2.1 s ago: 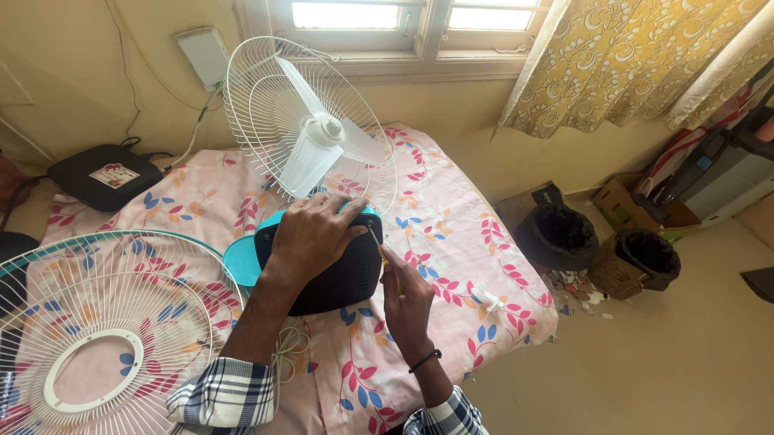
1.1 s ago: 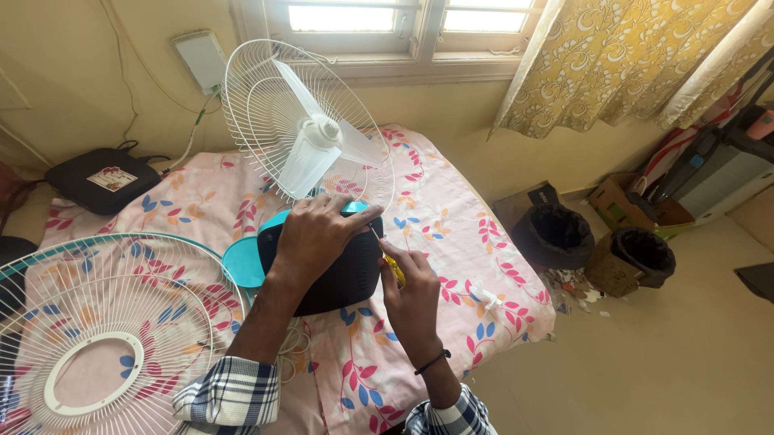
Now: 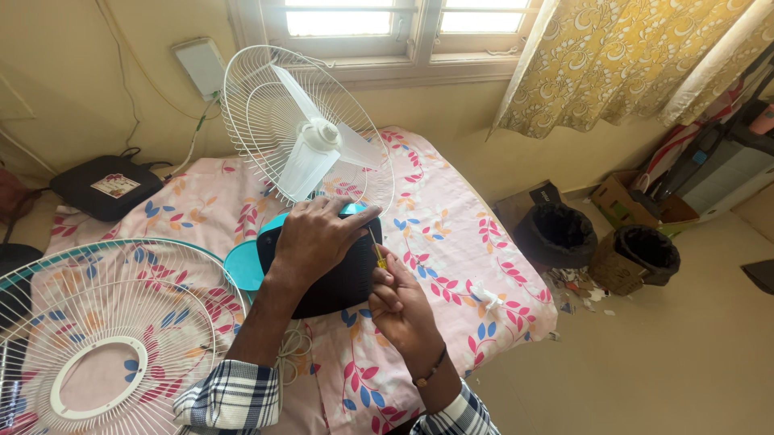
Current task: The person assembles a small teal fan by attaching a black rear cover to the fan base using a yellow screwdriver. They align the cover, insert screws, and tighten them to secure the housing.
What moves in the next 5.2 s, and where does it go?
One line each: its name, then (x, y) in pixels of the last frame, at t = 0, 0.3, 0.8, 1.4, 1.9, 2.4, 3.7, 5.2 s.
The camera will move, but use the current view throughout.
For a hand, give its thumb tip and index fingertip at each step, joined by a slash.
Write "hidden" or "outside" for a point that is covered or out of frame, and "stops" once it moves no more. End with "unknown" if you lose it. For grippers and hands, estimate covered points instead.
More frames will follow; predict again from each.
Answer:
right hand: (394, 256)/(377, 249) (384, 257)/(382, 257) (380, 256)/(383, 253) (381, 256)/(384, 247) (388, 253)/(379, 233) (388, 272)/(394, 257) (385, 267)/(387, 245) (384, 264)/(390, 253)

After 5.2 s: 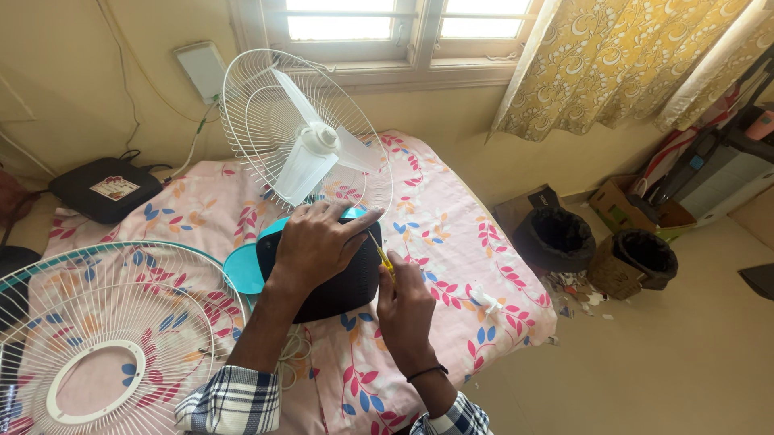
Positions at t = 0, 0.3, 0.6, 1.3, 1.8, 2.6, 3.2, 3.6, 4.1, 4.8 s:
left hand: (364, 235)/(379, 210) (366, 234)/(380, 208) (365, 234)/(379, 208) (365, 236)/(379, 209) (366, 235)/(380, 209) (364, 236)/(361, 200) stops
right hand: (383, 269)/(388, 258) (385, 263)/(382, 251) (399, 257)/(385, 249) (382, 273)/(384, 251) (384, 269)/(382, 248) (384, 271)/(378, 248) (383, 258)/(383, 248) (395, 257)/(385, 258) (379, 263)/(384, 257) (381, 266)/(384, 250)

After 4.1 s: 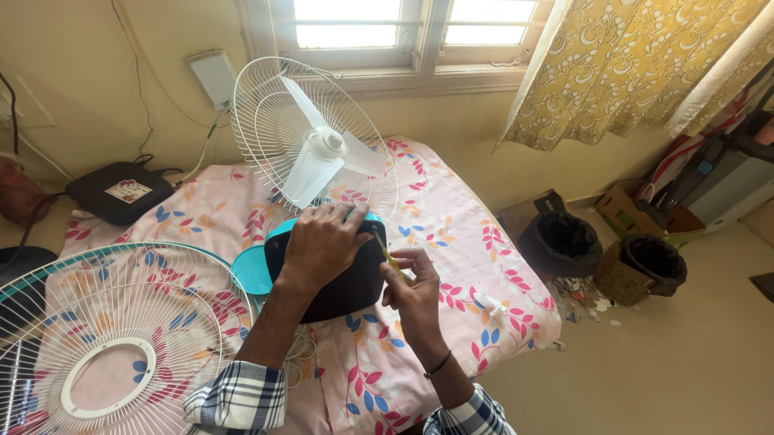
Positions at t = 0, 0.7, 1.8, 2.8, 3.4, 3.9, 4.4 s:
left hand: (369, 239)/(364, 207) (368, 239)/(363, 206) (366, 237)/(363, 207) (363, 236)/(363, 208) (364, 234)/(362, 205) (363, 233)/(362, 204) (353, 255)/(362, 212)
right hand: (384, 264)/(388, 258) (385, 266)/(389, 251) (397, 260)/(386, 259) (390, 277)/(386, 252) (391, 280)/(382, 250) (396, 259)/(382, 253) (388, 279)/(384, 267)

